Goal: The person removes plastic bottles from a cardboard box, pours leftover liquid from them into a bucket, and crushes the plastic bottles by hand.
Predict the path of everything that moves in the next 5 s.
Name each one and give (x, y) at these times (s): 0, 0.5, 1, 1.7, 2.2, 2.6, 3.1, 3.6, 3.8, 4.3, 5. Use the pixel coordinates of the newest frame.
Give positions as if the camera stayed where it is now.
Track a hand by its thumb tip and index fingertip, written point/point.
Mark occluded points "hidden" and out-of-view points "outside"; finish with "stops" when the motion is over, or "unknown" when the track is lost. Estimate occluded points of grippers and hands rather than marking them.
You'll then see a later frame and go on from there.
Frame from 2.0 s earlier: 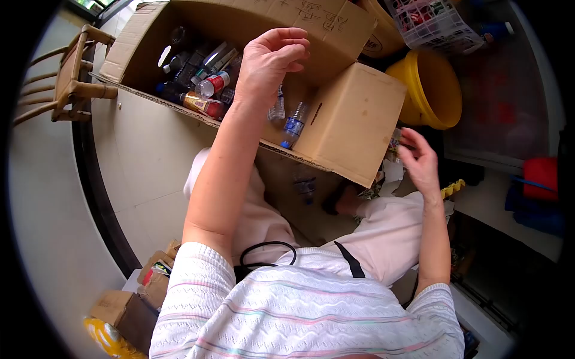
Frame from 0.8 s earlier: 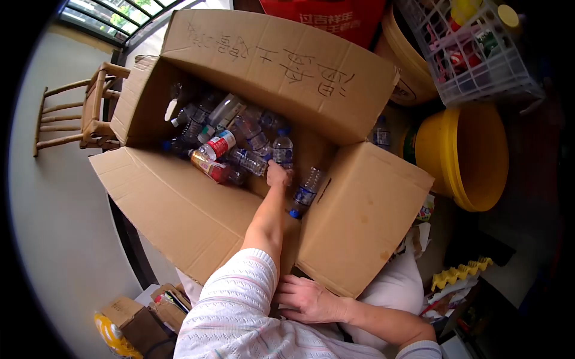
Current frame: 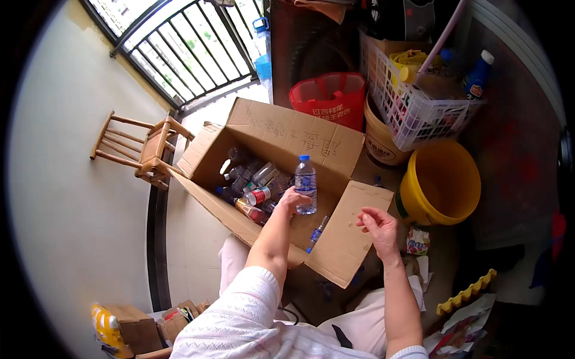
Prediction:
clear water bottle with blue label: (305, 186) (393, 238) (379, 257) (388, 223) (427, 186) (436, 194) (436, 196) (437, 196) (437, 197) (437, 196) (435, 190)
blue bottle cap: (305, 158) (419, 225) (410, 240) (378, 252) hidden hidden hidden hidden hidden hidden hidden
left hand: (312, 205)/(309, 192) (376, 257)/(384, 224) (362, 276)/(379, 249) (372, 243)/(385, 226) (420, 195)/(420, 175) (426, 198)/(435, 183) (427, 199)/(436, 183) (425, 197)/(430, 186) (427, 196)/(437, 185) (428, 199)/(439, 185) (423, 196)/(433, 175)
right hand: (365, 215)/(362, 210) (426, 230)/(427, 227) (409, 241)/(412, 240) (380, 260)/(379, 252) (362, 256)/(360, 250) (370, 258)/(365, 248) (365, 253)/(361, 247) (364, 254)/(360, 247) (361, 252)/(355, 243) (360, 257)/(358, 246) (367, 254)/(362, 248)

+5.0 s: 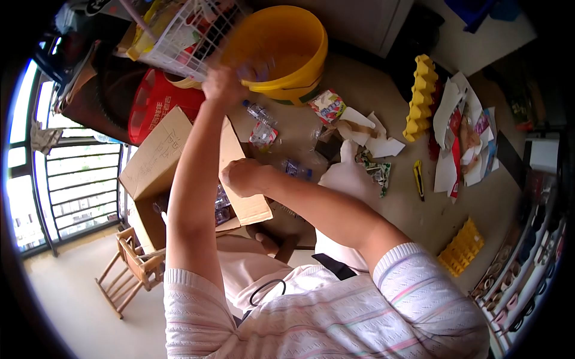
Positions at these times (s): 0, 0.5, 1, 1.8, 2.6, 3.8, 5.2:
large cardboard box: (189, 184) (189, 184) (189, 184) (189, 184) (197, 214) (195, 216) (186, 208)
clear water bottle with blue label: (252, 72) (205, 123) (204, 190) (217, 191) hidden hidden hidden
clear bottle with red label and red cap: (197, 208) (197, 208) (197, 208) (197, 208) (197, 208) (184, 188) (288, 97)
blue bottle cap: hidden (232, 152) (214, 161) (235, 168) hidden hidden hidden
left hand: (243, 89)/(236, 66) (194, 145)/(201, 129) (191, 211)/(206, 189) (213, 213)/(206, 186) (231, 219)/(227, 204) (236, 234)/(236, 225) (222, 229)/(219, 212)
right hand: (239, 185)/(235, 183) (230, 156)/(227, 148) (218, 168)/(210, 159) (225, 162)/(236, 166) (258, 112)/(265, 103) (163, 194)/(167, 182) (278, 101)/(298, 94)

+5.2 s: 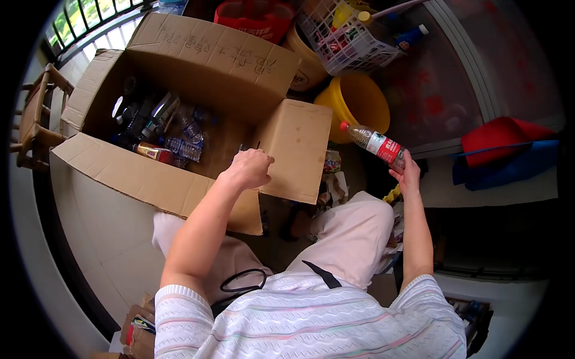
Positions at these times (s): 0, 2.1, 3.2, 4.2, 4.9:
large cardboard box: (193, 121) (193, 128) (197, 136) (196, 134) (189, 132)
bottle with orange-red label: (155, 153) hidden (198, 132) (242, 126) (242, 126)
clear water bottle with blue label: (192, 135) (192, 135) (192, 135) (188, 134) (188, 110)
blue bottle cap: hidden hidden hidden (164, 139) (160, 113)
left hand: (265, 180)/(270, 162) (193, 71)/(187, 70) (201, 130)/(187, 128) (185, 146)/(178, 152) (197, 120)/(180, 131)
right hand: (407, 150)/(400, 152) (268, 137)/(284, 125) (270, 136)/(278, 124) stops

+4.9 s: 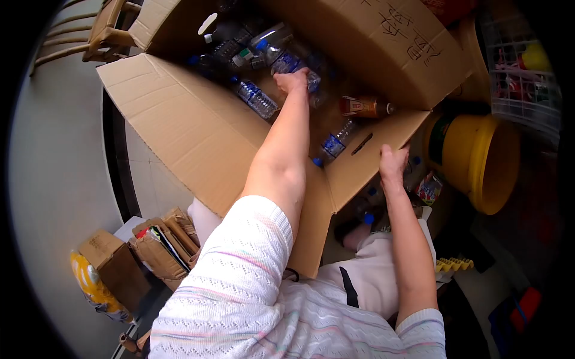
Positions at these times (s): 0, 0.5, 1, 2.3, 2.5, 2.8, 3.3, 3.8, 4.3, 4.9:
large cardboard box: (283, 94) (272, 71) (273, 85) (287, 84) stops
clear water bottle with blue label: (289, 66) (533, 171) (360, 201) (367, 275) (386, 258) (384, 204) (481, 233) (493, 223) (499, 217) (497, 217)
blue bottle cap: (261, 45) outside (480, 152) (463, 245) (479, 210) (407, 215) (448, 249) (481, 234) (485, 233) (483, 230)
left hand: (307, 70)/(281, 74) (438, 122)/(413, 46) (373, 170)/(395, 121) (343, 262)/(390, 235) (361, 256)/(408, 213) (393, 220)/(416, 154) (402, 184)/(405, 122) (390, 158)/(394, 125) (389, 157)/(392, 128) (389, 149)/(391, 122)
right hand: (386, 144)/(401, 132) (385, 139)/(399, 130) (389, 141)/(395, 127) (458, 261)/(468, 226) (480, 223)/(481, 194) (414, 205)/(408, 163) (472, 234)/(457, 206) (505, 221)/(485, 207) (510, 219)/(490, 204) (509, 216)/(491, 202)

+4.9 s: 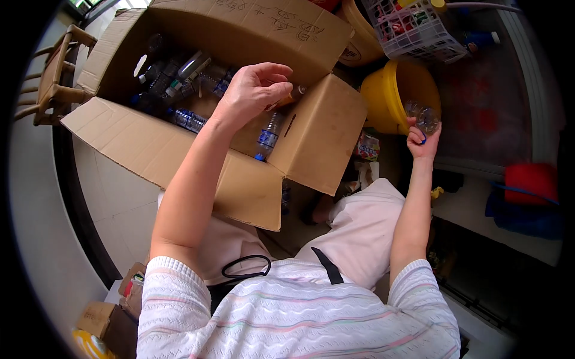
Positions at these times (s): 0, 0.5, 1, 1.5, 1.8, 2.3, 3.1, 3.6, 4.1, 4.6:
clear water bottle with blue label: (422, 118) (349, 90) (323, 136) (313, 139) (311, 137) (309, 126) (392, 119) (334, 144) (325, 158) (319, 152)
blue bottle cap: (422, 140) (351, 153) (371, 115) (365, 116) (361, 116) (355, 117) (420, 146) (370, 149) (382, 153) (371, 150)
left hand: (292, 85)/(290, 74) (324, 109)/(317, 92) (310, 157)/(311, 123) (308, 158)/(302, 137) (299, 156)/(298, 131) (294, 147)/(304, 112) (299, 128)/(306, 85) (322, 168)/(331, 123) (330, 166)/(332, 152) (324, 153)/(325, 140)
right hand: (438, 119)/(415, 116) (342, 132)/(343, 101) (386, 84)/(372, 81) (355, 97)/(344, 96) (342, 102)/(330, 104) (357, 127)/(351, 111) (422, 142)/(412, 150) (373, 140)/(366, 155) (383, 167)/(380, 142) (371, 157)/(370, 155)

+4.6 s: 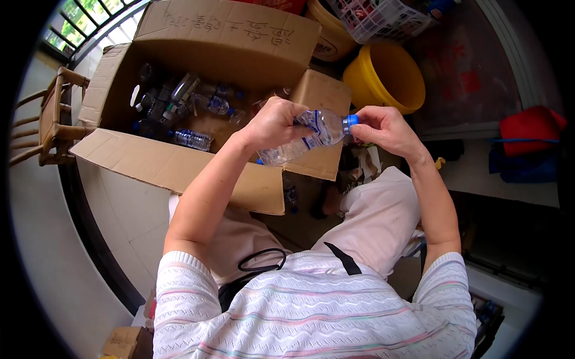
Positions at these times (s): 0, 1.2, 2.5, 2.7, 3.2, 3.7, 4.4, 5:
large cardboard box: (214, 108) (214, 108) (204, 118) (205, 113) (205, 107) (148, 121) (119, 128) (125, 141)
left hand: (312, 135)/(311, 124) (283, 117)/(286, 104) (156, 150)/(153, 124) (158, 155)/(159, 128) (158, 118)/(157, 108) (128, 106)/(126, 95) (158, 205)/(147, 177) (161, 128)/(143, 119)
right hand: (352, 128)/(353, 129) (332, 114)/(345, 100) (292, 108)/(308, 89) (291, 108)/(307, 88) (286, 103)/(305, 87) (217, 171)/(211, 150) (325, 153)/(319, 148) (310, 161)/(307, 157)

